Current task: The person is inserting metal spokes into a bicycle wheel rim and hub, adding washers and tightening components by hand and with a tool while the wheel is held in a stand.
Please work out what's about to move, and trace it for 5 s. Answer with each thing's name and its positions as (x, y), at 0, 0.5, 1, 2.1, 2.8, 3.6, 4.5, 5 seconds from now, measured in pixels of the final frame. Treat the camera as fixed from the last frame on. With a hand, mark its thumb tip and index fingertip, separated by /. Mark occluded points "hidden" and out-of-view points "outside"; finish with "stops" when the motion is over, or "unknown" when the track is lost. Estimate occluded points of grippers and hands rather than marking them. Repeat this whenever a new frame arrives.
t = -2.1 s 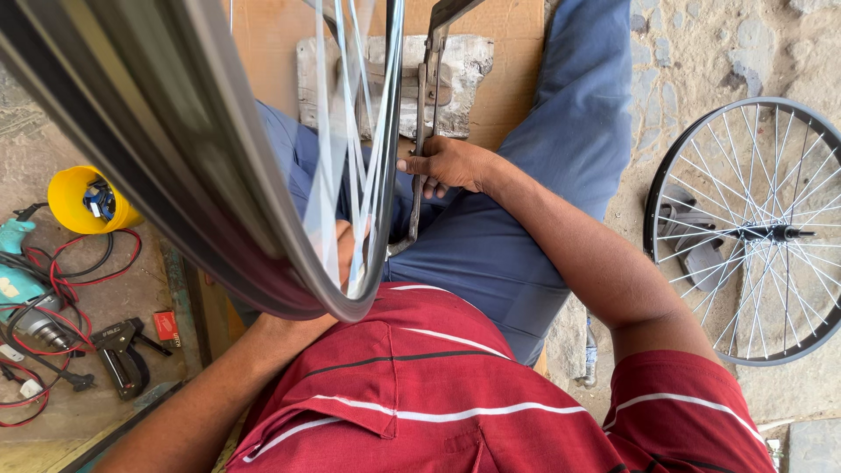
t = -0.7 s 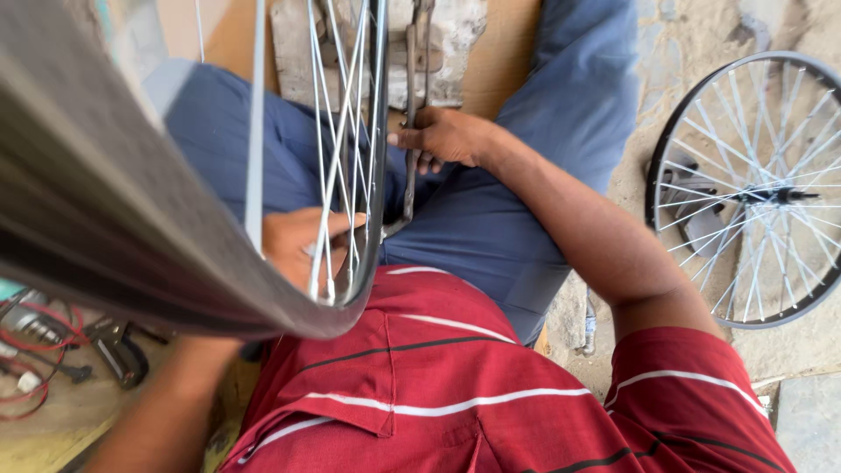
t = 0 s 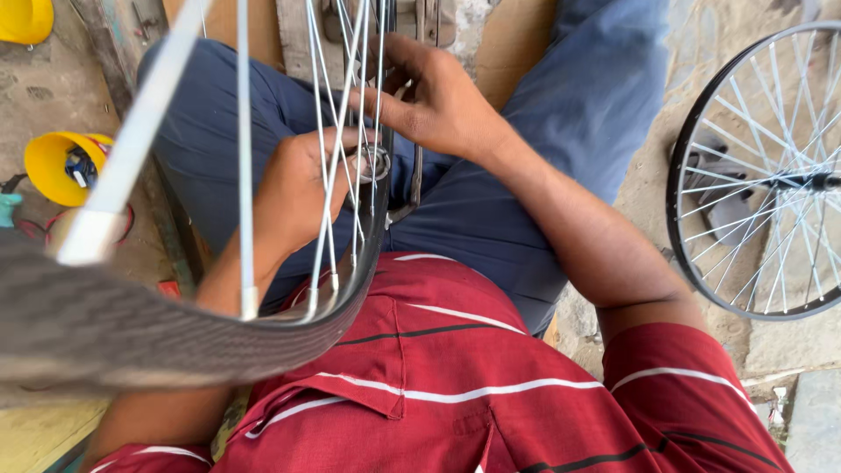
black bicycle wheel with silver spokes: (296, 158) (289, 170) (290, 164) (306, 140) (296, 115) (299, 113) outside outside
small round metal spoke wrench: (372, 163) (368, 172) (372, 167) (391, 158) (395, 168) (377, 152) (329, 68) hidden
left hand: (364, 158)/(374, 138) (368, 174)/(356, 151) (375, 181)/(380, 164) (395, 176)/(392, 139) (386, 174)/(401, 154) (379, 153)/(373, 139) (325, 64)/(326, 36) unknown
right hand: (355, 99)/(367, 68) (358, 103)/(367, 64) (359, 108)/(366, 74) (393, 88)/(391, 58) (390, 91)/(391, 62) (380, 126)/(382, 100) (401, 124)/(407, 121) outside

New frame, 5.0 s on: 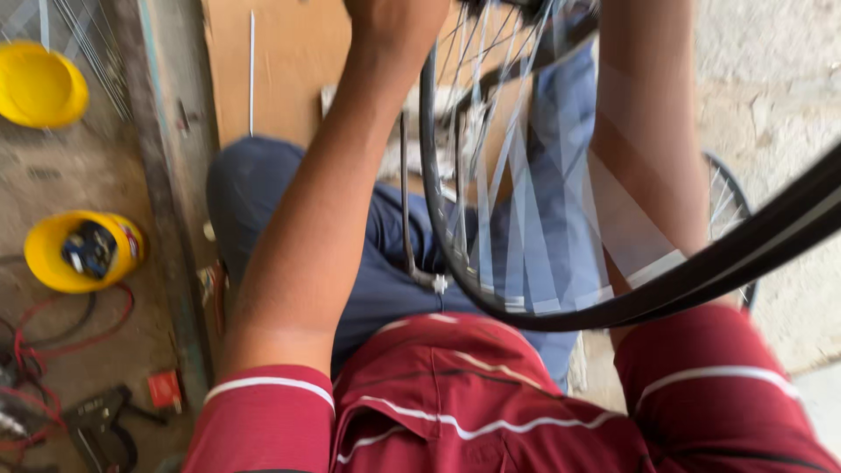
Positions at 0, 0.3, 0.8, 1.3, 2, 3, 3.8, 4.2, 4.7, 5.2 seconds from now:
black bicycle wheel with silver spokes: (578, 118) (575, 132) (582, 167) (580, 183) (558, 192) (557, 193) (552, 202) (520, 205) (549, 197) (546, 207)
right hand: (577, 83)/(589, 85) (601, 60)/(620, 58) (446, 208)/(448, 211) (447, 214)/(458, 214) (480, 296)/(472, 265) (482, 295)/(472, 270) (481, 306)/(472, 270) (505, 323)/(525, 310) (467, 274)/(451, 245) (459, 180)/(470, 122)

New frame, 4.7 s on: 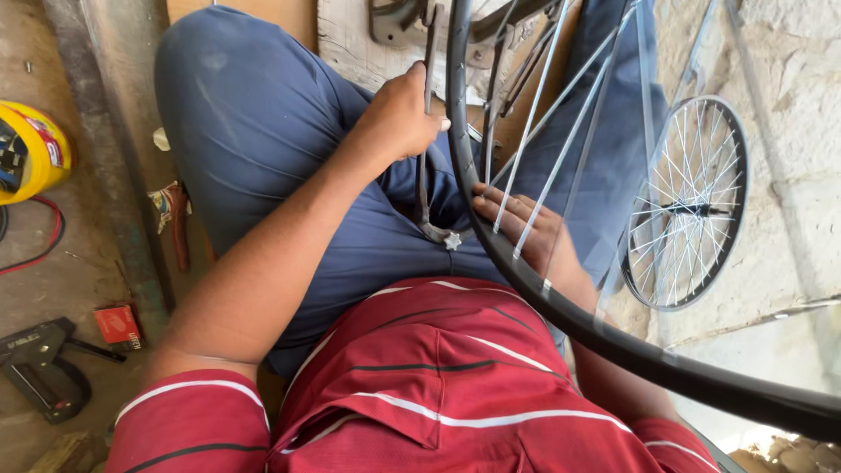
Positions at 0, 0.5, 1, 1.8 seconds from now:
black bicycle wheel with silver spokes: (624, 158) (615, 168) (622, 174) (626, 176)
small round metal spoke wrench: hidden (456, 132) (492, 160) (489, 176)
left hand: (449, 121)/(426, 88) (451, 129)/(461, 107) (492, 169)/(498, 153) (496, 194)/(502, 172)
right hand: (500, 234)/(488, 199) (517, 119)/(536, 42) (524, 125)/(539, 45) (531, 140)/(530, 49)

